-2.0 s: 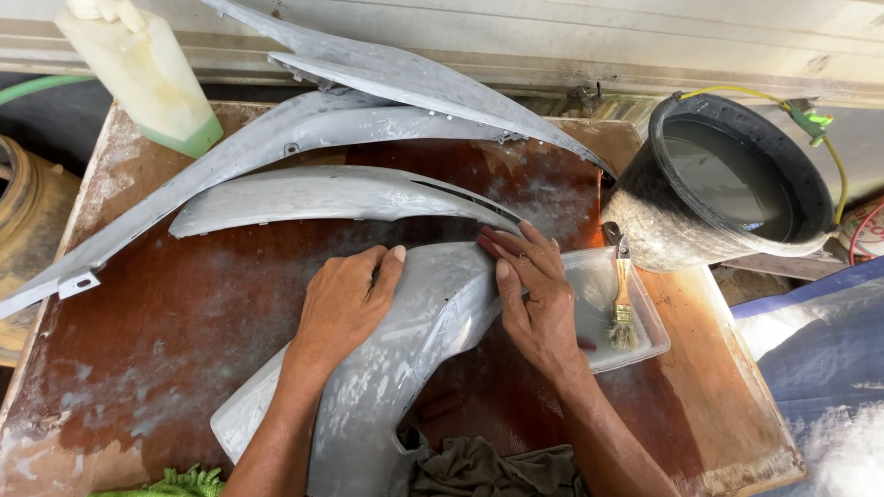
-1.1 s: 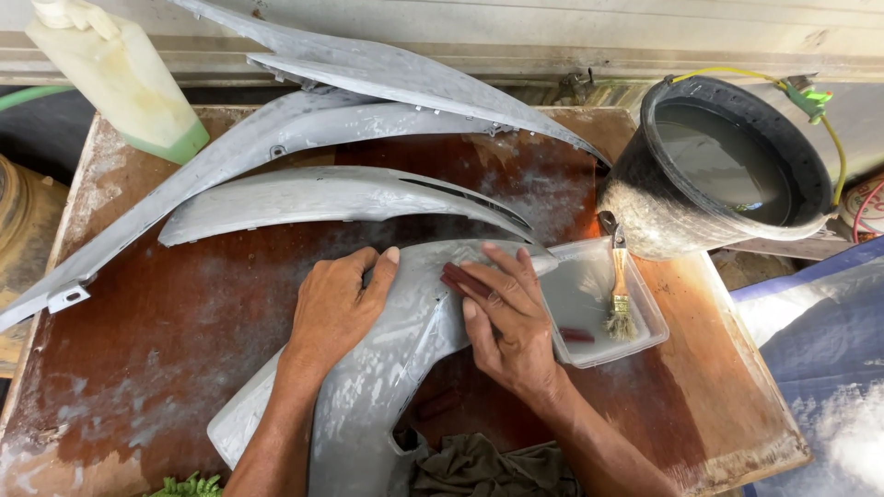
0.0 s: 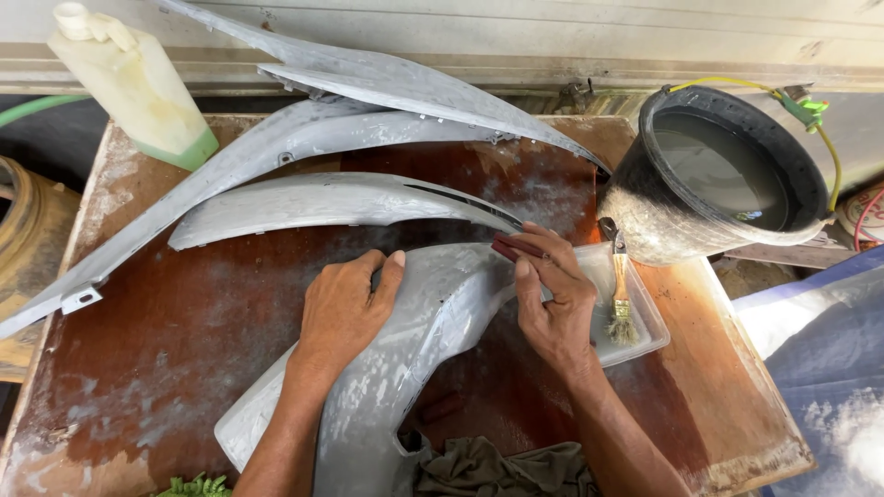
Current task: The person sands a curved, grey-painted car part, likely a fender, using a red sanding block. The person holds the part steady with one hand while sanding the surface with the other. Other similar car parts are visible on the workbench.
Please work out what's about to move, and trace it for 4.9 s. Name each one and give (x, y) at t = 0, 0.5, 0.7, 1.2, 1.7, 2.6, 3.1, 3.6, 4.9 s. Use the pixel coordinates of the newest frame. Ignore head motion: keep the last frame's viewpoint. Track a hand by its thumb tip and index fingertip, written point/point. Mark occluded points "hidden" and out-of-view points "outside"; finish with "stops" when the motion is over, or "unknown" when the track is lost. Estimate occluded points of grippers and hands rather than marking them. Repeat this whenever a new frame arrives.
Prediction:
red folded sandpaper block: (508, 248) (458, 280) (471, 267) (468, 270) (474, 253) (443, 278) (446, 257) (496, 243) (465, 273)
left hand: (392, 252)/(384, 300) (390, 252)/(379, 298) (389, 250)/(380, 299) (390, 249)/(380, 299) (388, 248)/(378, 300) (382, 244)/(379, 299) (381, 247)/(378, 301) (391, 251)/(395, 259) (449, 315)/(429, 256)
right hand: (523, 254)/(500, 246) (469, 299)/(448, 281) (478, 290)/(460, 270) (479, 288)/(459, 270) (481, 277)/(462, 258) (454, 295)/(435, 280) (455, 279)/(440, 264) (499, 257)/(481, 244) (467, 294)/(455, 281)

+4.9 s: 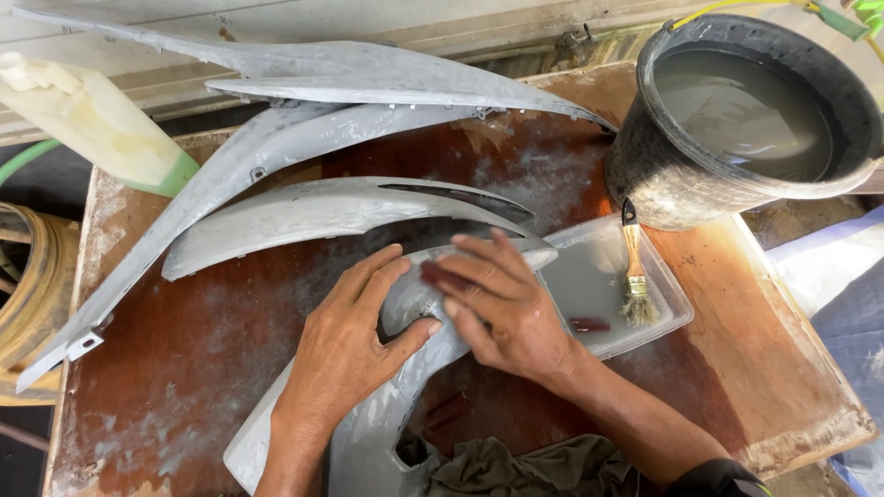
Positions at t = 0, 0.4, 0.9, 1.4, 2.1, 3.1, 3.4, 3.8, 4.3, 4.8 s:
red folded sandpaper block: (445, 279) (431, 286) (434, 268) (450, 259) (435, 290) (412, 295) (416, 305) (434, 302) (433, 297) (447, 307)
left hand: (433, 326)/(404, 265) (445, 341)/(390, 252) (448, 343)/(394, 255) (448, 335)/(393, 250) (426, 312)/(423, 291) (447, 328)/(420, 261) (428, 319)/(425, 269) (421, 331)/(425, 283) (424, 335)/(408, 272) (435, 340)/(416, 273)
right hand: (448, 301)/(436, 288) (440, 312)/(421, 289) (435, 291)/(425, 270) (451, 290)/(436, 257) (447, 321)/(448, 283) (453, 329)/(423, 288) (449, 332)/(440, 309) (458, 319)/(455, 304) (466, 334)/(419, 293) (436, 340)/(424, 292)

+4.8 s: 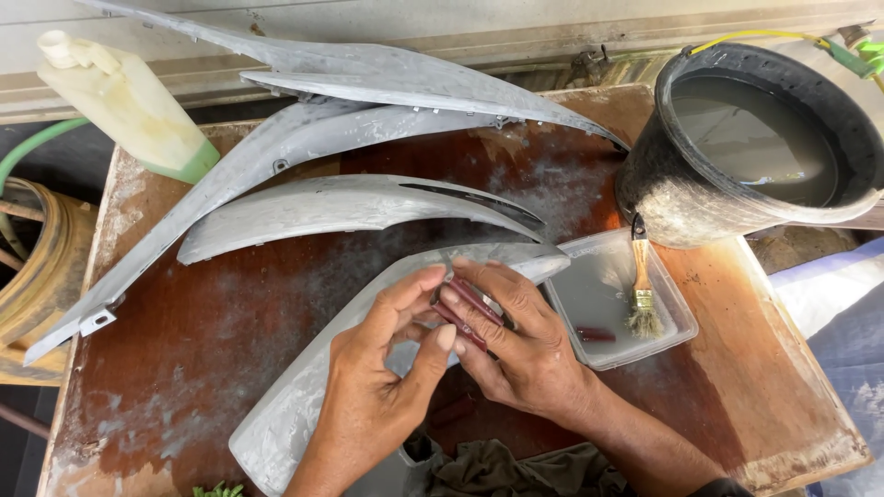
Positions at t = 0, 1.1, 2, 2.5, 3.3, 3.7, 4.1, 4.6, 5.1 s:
red folded sandpaper block: (466, 309) (462, 264) (447, 263) (504, 242) (495, 274) (509, 263) (531, 256) (528, 254) (564, 252)
left hand: (454, 340)/(439, 274) (387, 263)/(381, 314) (383, 262)/(380, 312) (383, 263)/(381, 313) (396, 268)/(393, 285) (397, 268)/(392, 286) (397, 268)/(392, 285) (397, 272)/(387, 281) (393, 274)/(385, 280)
right hand: (451, 342)/(444, 294) (467, 284)/(446, 250) (453, 285)/(432, 256) (509, 259)/(494, 239) (492, 290)/(477, 263) (511, 283)/(497, 261) (535, 272)/(518, 253) (534, 273)/(519, 255) (574, 265)/(561, 253)

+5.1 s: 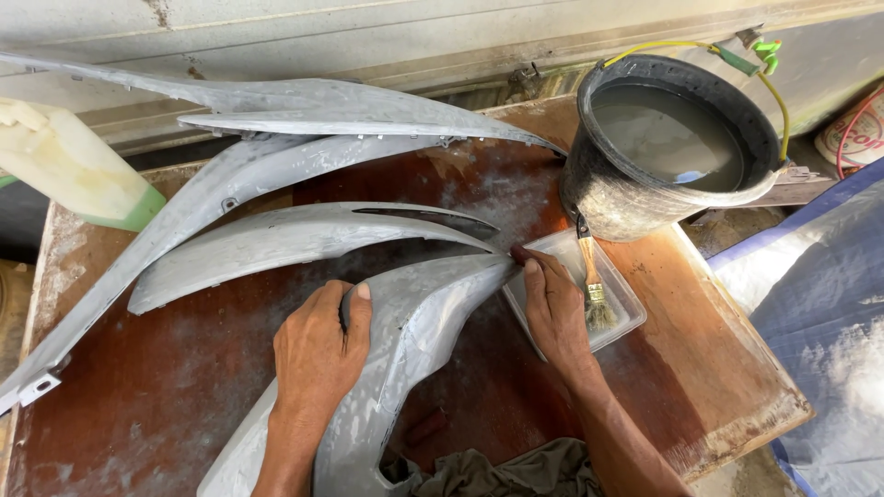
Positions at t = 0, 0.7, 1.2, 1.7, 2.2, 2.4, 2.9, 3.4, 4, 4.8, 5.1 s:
red folded sandpaper block: (521, 255) (515, 259) (497, 271) (455, 296) (438, 333) (422, 389) (430, 369) (457, 307) (457, 323) stops
right hand: (531, 266)/(518, 256) (515, 278)/(510, 256) (491, 293)/(491, 258) (452, 318)/(442, 282) (436, 354)/(419, 321) (432, 411)/(399, 384) (432, 383)/(405, 365) (457, 334)/(438, 291) (457, 348)/(434, 313) stops

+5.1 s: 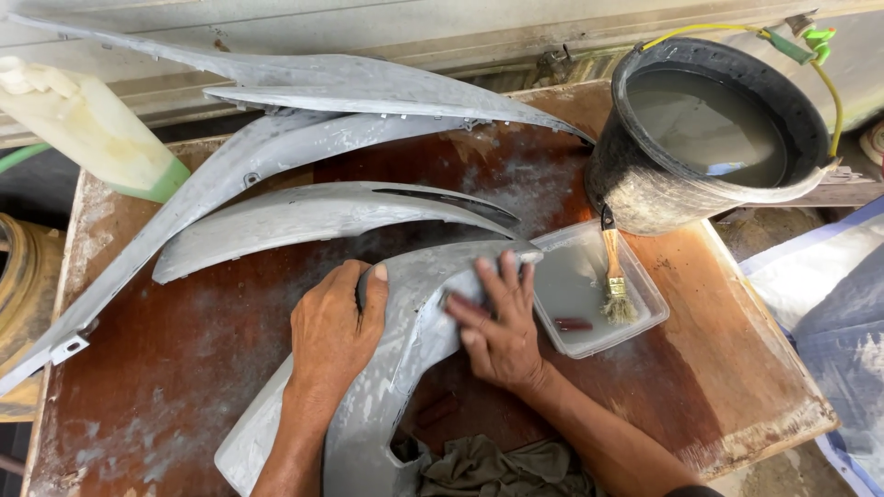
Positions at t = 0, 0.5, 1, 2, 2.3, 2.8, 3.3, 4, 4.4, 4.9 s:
red folded sandpaper block: (466, 308) (458, 303) (462, 289) (473, 286) (513, 258) (521, 260) (518, 265) (476, 300) (461, 324) (475, 304)
right hand: (463, 332)/(441, 300) (459, 327)/(436, 293) (462, 319)/(439, 280) (469, 311)/(457, 269) (506, 282)/(509, 235) (489, 292)/(523, 243) (489, 302)/(526, 243) (471, 323)/(461, 285) (460, 344)/(438, 311) (477, 329)/(456, 290)

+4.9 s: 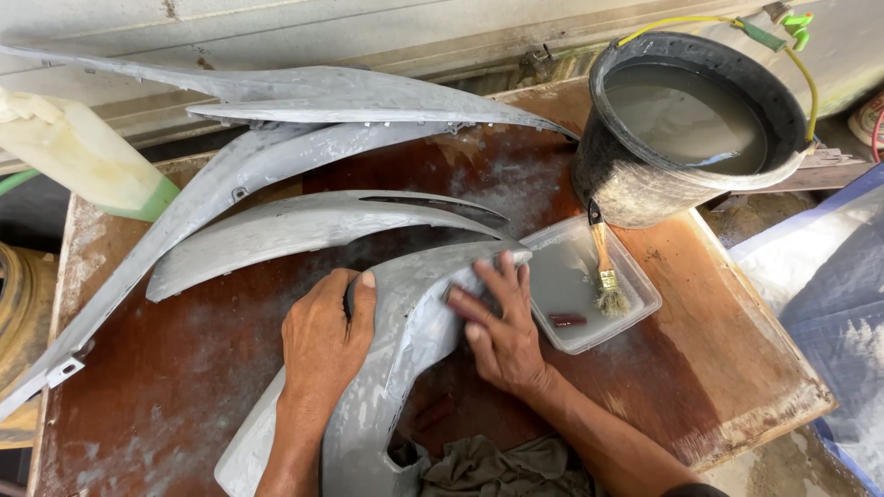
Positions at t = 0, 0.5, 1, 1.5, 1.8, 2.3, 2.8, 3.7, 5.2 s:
red folded sandpaper block: (467, 305) (463, 307) (457, 323) (441, 359) (454, 319) (441, 328) (444, 322) (434, 332) (463, 342)
right hand: (470, 330)/(447, 292) (461, 327)/(447, 298) (458, 344)/(434, 314) (444, 384)/(415, 355) (460, 344)/(432, 309) (449, 356)/(418, 322) (446, 349)/(417, 314) (437, 354)/(414, 321) (465, 367)/(438, 333)

